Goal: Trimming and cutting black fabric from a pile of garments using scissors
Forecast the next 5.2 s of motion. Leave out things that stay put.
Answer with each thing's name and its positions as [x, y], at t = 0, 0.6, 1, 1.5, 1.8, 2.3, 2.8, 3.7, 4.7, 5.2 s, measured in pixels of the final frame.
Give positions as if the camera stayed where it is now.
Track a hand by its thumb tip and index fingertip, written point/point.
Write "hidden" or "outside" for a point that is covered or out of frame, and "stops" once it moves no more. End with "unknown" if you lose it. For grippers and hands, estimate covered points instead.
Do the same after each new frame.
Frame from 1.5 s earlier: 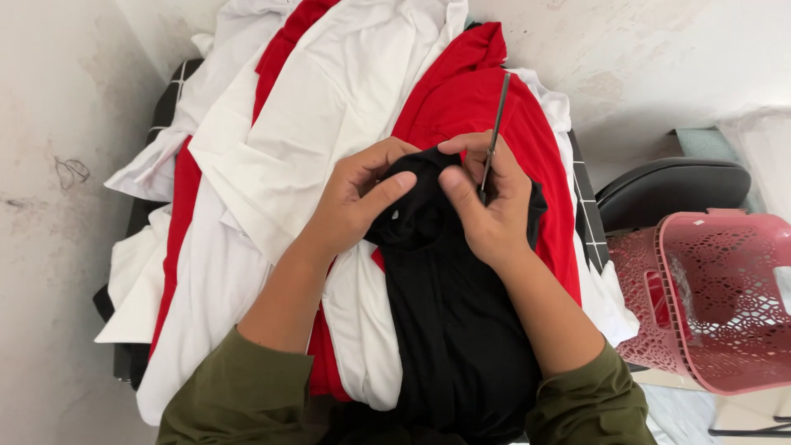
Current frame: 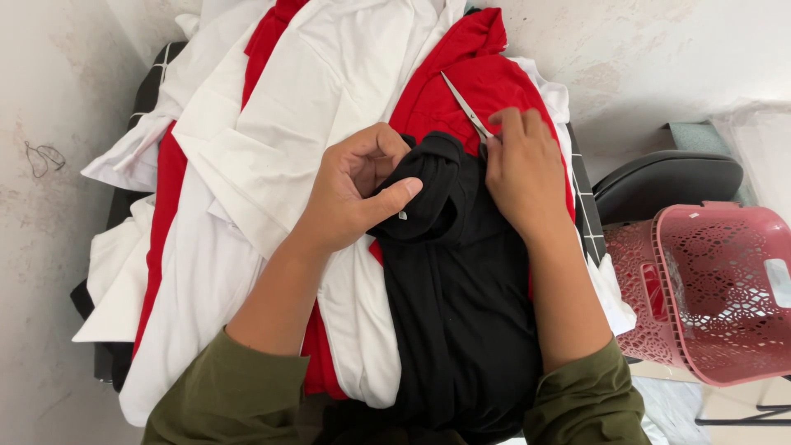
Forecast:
black shirt: [455, 278] [451, 261] [447, 256] [435, 247] [434, 246] [433, 246] [434, 246] [433, 249] [471, 277] [463, 275]
black-handled scissors: [477, 125] [537, 89] [471, 130] [482, 142] [476, 147] [486, 147] [478, 150] [474, 151] [479, 93] hidden
left hand: [416, 185]/[396, 177] [378, 137]/[380, 109] [367, 132]/[365, 86] [372, 138]/[333, 104] [373, 140]/[337, 105] [369, 138]/[337, 100] [369, 137]/[337, 98] [374, 140]/[345, 102] [440, 186]/[415, 138] [386, 138]/[390, 127]
right hand: [490, 132]/[496, 113] [517, 131]/[523, 95] [490, 161]/[496, 125] [509, 157]/[506, 128] [498, 161]/[498, 133] [497, 160]/[505, 132] [501, 163]/[499, 135] [496, 164]/[493, 136] [514, 120]/[507, 109] [537, 214]/[545, 188]

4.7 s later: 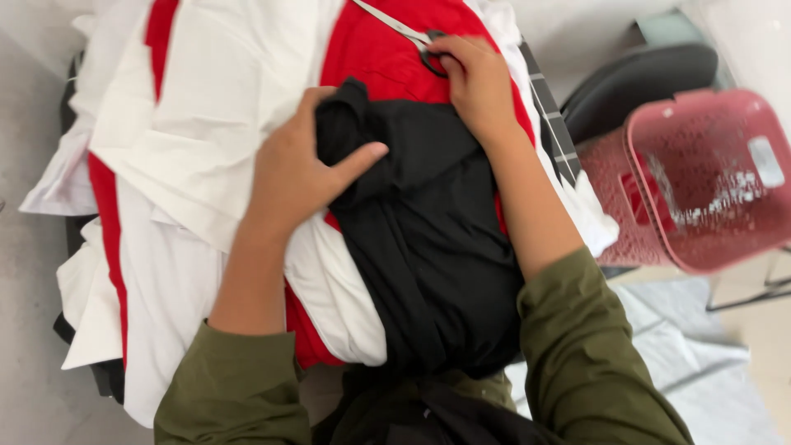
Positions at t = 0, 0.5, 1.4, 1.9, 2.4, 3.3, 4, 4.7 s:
black shirt: [426, 229] [428, 228] [414, 239] [496, 281] [427, 192] [401, 168] [403, 212] [406, 203]
left hand: [374, 144]/[337, 99] [311, 106]/[315, 93] [469, 417]/[476, 411] [403, 393]/[416, 369] [403, 105]/[371, 107] [292, 50]/[291, 44] [389, 115]/[374, 62] [375, 87]/[394, 101]
right hand: [448, 55]/[437, 44] [488, 150]/[489, 121] [510, 385]/[515, 381] [624, 407]/[618, 402] [549, 129]/[608, 90] [505, 47]/[485, 93] [393, 128]/[395, 89] [474, 67]/[471, 67]

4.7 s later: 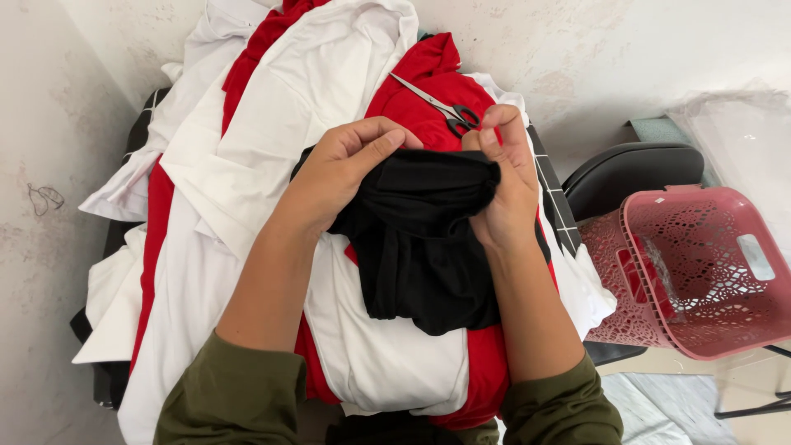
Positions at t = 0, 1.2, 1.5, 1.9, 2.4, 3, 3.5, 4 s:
black shirt: [418, 235] [409, 222] [408, 211] [407, 212] [405, 218] [418, 239] [404, 226] [391, 221]
left hand: [405, 134]/[419, 147] [274, 129]/[279, 150] [219, 116]/[229, 146] [219, 122]/[222, 149] [206, 135]/[212, 151] [437, 184]/[414, 189] [346, 165]/[337, 181] [235, 140]/[240, 162]
right hand: [488, 129]/[485, 129] [463, 161]/[465, 144] [500, 155]/[501, 145] [530, 155]/[531, 141] [540, 167]/[542, 156] [447, 185]/[454, 169] [457, 217]/[473, 194] [466, 213]/[487, 194]

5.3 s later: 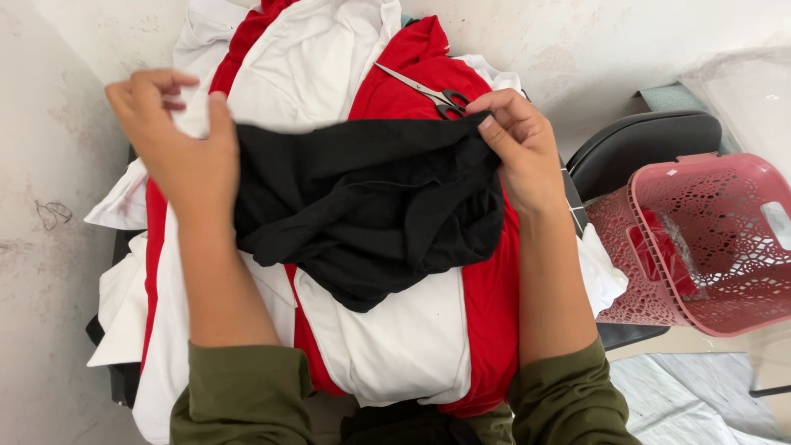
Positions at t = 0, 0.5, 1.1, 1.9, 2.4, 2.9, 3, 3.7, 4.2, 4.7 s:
black shirt: [368, 204] [378, 230] [387, 201] [385, 212] [398, 214] [401, 236] [420, 214] [410, 300] [421, 321] [415, 318]
black-handled scissors: [428, 91] [428, 91] [428, 91] [428, 91] [428, 91] [450, 101] [483, 93] [561, 370] [596, 435] [586, 420]
left hand: [227, 106]/[203, 96] [403, 174]/[400, 173] [336, 135]/[343, 148] [339, 194]/[341, 193] [379, 219]/[360, 215] [413, 209]/[413, 211] [417, 218]/[416, 222] [474, 403]/[479, 402] [492, 426]/[496, 416] [495, 425]/[497, 419]
right hand: [479, 117]/[472, 109] [436, 181]/[447, 167] [534, 115]/[551, 97] [570, 148]/[557, 153] [490, 131]/[490, 130] [462, 128]/[465, 106] [477, 120]/[488, 95] [512, 397]/[519, 367] [522, 440]/[548, 408] [514, 435]/[537, 406]

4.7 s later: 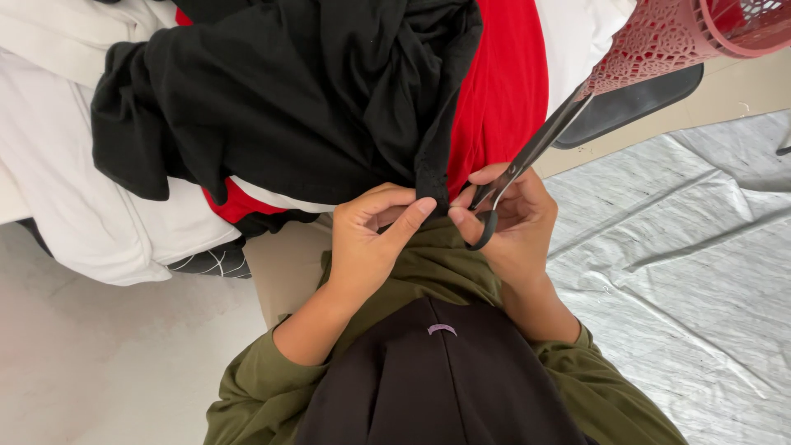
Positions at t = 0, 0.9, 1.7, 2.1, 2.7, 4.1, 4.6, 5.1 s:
black shirt: [303, 99] [300, 102] [292, 98] [295, 98] [281, 92] [271, 91] stops
black-handled scissors: [513, 171] [498, 146] [509, 164] [513, 166] [542, 164] [462, 214] [458, 219] [457, 222]
left hand: [425, 205]/[429, 200] [419, 204]/[430, 195] [428, 194]/[421, 190] [427, 195]/[420, 183] [434, 211]/[432, 196] [400, 187]/[394, 177] [404, 195]/[398, 184] [412, 200]/[404, 188]
right hand: [450, 212]/[474, 176] [442, 196]/[468, 154] [448, 207]/[479, 166] [453, 196]/[482, 167] [464, 195]/[497, 168] [462, 236]/[465, 200] [481, 240]/[471, 209] [481, 242]/[466, 211]

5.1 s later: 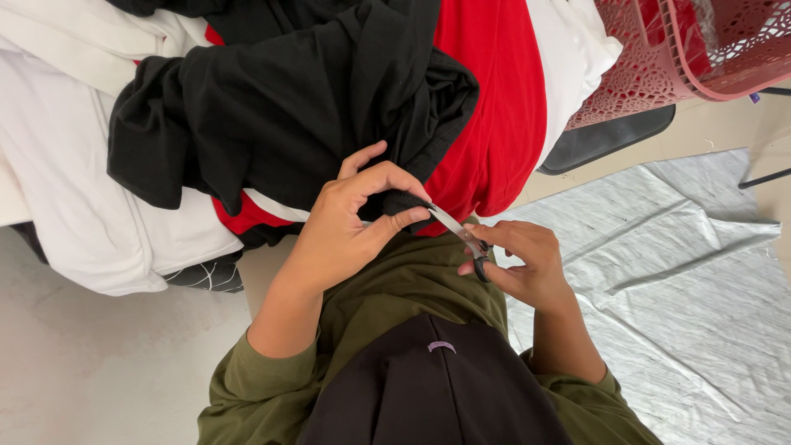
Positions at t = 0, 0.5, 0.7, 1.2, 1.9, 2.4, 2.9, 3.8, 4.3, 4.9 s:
black shirt: [303, 105] [300, 107] [301, 108] [302, 108] [301, 107] [300, 106] [298, 107] [299, 106] [307, 111] [304, 126]
black-handled scissors: [467, 237] [465, 233] [465, 229] [461, 229] [460, 230] [458, 227] [457, 226] [488, 196] [476, 229] [481, 236]
left hand: [427, 215]/[419, 203] [429, 218]/[420, 201] [431, 217]/[421, 203] [432, 219]/[423, 206] [433, 225]/[420, 212] [422, 226]/[421, 208] [434, 229]/[422, 212] [433, 238]/[427, 223] [414, 242]/[403, 242] [425, 252]/[410, 253]
right hand: [483, 259]/[471, 229] [478, 257]/[471, 225] [467, 260]/[469, 219] [465, 257]/[470, 219] [471, 253]/[471, 222] [472, 252]/[471, 223] [466, 252]/[468, 220] [446, 237]/[469, 199] [432, 249]/[460, 216] [433, 261]/[460, 223]

